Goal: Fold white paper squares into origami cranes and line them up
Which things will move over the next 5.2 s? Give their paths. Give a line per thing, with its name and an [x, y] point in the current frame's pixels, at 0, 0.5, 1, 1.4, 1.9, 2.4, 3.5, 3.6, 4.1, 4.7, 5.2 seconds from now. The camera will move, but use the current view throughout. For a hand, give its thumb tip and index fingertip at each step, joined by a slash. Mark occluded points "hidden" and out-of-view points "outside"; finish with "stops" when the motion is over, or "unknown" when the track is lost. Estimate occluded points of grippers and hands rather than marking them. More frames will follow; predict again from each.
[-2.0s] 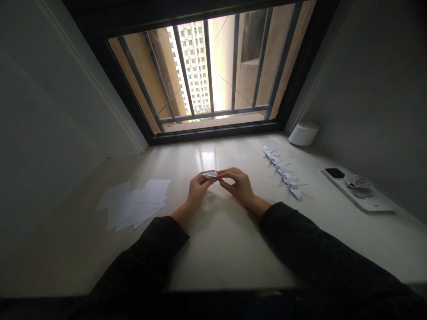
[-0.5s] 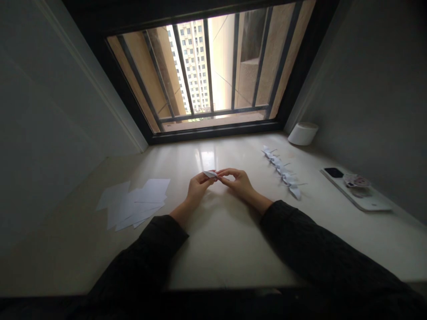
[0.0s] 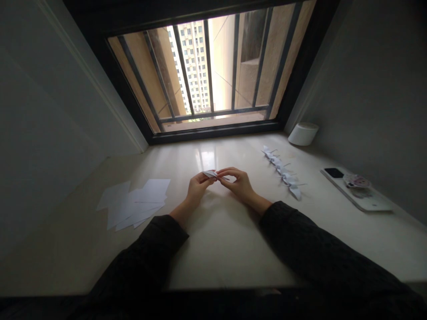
partly folded white paper crane: [210, 174] [210, 174] [210, 175] [211, 174] [211, 174] [210, 174] [219, 171] [220, 170] [220, 170] [220, 171] [216, 172]

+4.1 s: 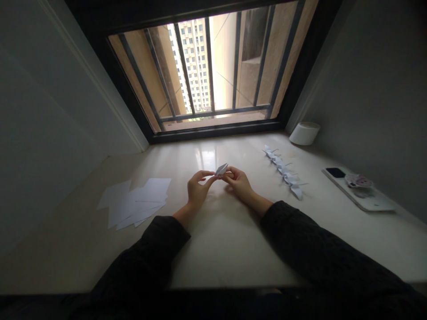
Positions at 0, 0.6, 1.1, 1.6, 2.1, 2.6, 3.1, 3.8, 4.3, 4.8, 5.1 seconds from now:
partly folded white paper crane: [221, 170] [221, 171] [217, 172] [216, 173] [214, 174] [211, 173] [213, 173] stops
left hand: [217, 177]/[214, 174] [219, 178]/[217, 175] [215, 176]/[214, 175] [217, 175]/[219, 177] [215, 173]/[215, 179] [210, 171]/[214, 173] [213, 173]/[216, 178] [214, 173]/[218, 180] [215, 174]/[219, 181] [216, 175]/[219, 181] [213, 173]/[216, 175]
right hand: [221, 176]/[221, 174] [220, 177]/[220, 175] [219, 178]/[218, 176] [219, 176]/[217, 170] [217, 177]/[217, 170] [217, 180]/[214, 170] [217, 182]/[215, 178] [217, 181]/[216, 180] [218, 180]/[216, 182] [217, 180]/[220, 183] [218, 179]/[216, 177]

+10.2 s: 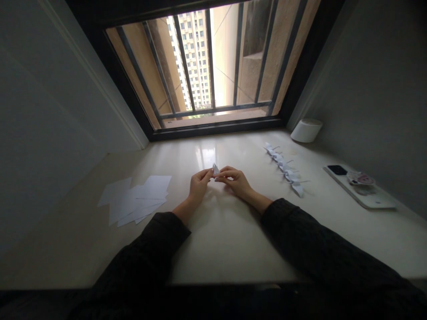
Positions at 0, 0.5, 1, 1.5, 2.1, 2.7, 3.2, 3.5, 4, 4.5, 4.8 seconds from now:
right hand: [216, 179]/[214, 177] [220, 174]/[218, 173] [220, 172]/[220, 172] [220, 173]/[220, 173] [219, 174]/[219, 176] [220, 172]/[219, 173] [220, 173]/[219, 170] [218, 177]/[217, 169] [220, 175]/[218, 168] [222, 174]/[218, 168] [221, 175]/[218, 171]

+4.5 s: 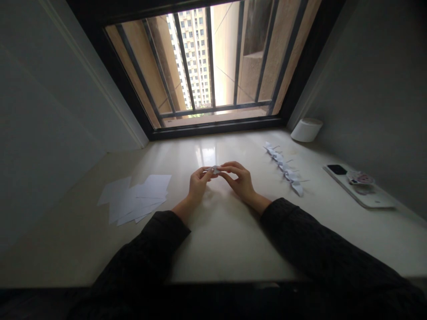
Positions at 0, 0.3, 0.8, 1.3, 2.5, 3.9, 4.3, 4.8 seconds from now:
left hand: [214, 169]/[215, 169] [212, 168]/[215, 170] [212, 170]/[215, 169] [210, 169]/[214, 166] [212, 169]/[215, 167] [220, 175]/[219, 169] stops

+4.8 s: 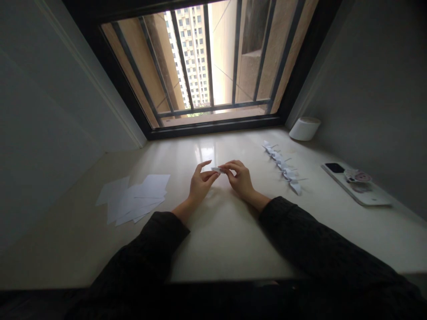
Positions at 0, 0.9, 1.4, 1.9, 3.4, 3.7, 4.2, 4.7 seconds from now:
left hand: [220, 175]/[212, 163] [216, 173]/[212, 167] [215, 173]/[215, 171] stops

